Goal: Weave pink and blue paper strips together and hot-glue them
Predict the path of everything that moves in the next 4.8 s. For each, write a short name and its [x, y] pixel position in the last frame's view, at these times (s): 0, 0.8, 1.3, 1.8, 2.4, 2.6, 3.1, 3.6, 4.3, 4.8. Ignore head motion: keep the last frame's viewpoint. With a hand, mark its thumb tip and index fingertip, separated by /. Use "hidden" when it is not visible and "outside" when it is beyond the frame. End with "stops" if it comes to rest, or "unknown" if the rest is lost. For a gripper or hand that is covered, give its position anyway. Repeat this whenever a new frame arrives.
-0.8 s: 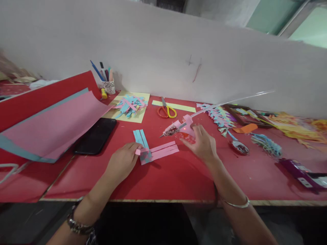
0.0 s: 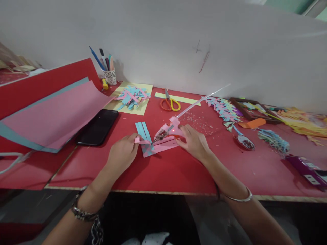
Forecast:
pink hot glue gun: [171, 129] [171, 128] [173, 128] [179, 126] [188, 118] [194, 112] [182, 121] [184, 120] [188, 114] [200, 111]
pink paper strip: [141, 142] [139, 141] [140, 141] [139, 141] [163, 137] stops
left hand: [136, 138]/[139, 143] [135, 137]/[139, 142] [136, 137]/[139, 142] [136, 138]/[139, 143] [135, 127]/[140, 127] [155, 105]/[156, 105] [239, 109]/[238, 105] [222, 103]/[214, 103] [183, 91]/[178, 96] [161, 141]/[159, 140]
right hand: [176, 137]/[177, 130] [179, 136]/[177, 128] [182, 134]/[179, 127] [190, 132]/[186, 127] [193, 126]/[193, 120] [201, 122]/[200, 115] [190, 126]/[185, 119] [188, 127]/[189, 120] [195, 123]/[196, 117] [206, 121]/[207, 116]

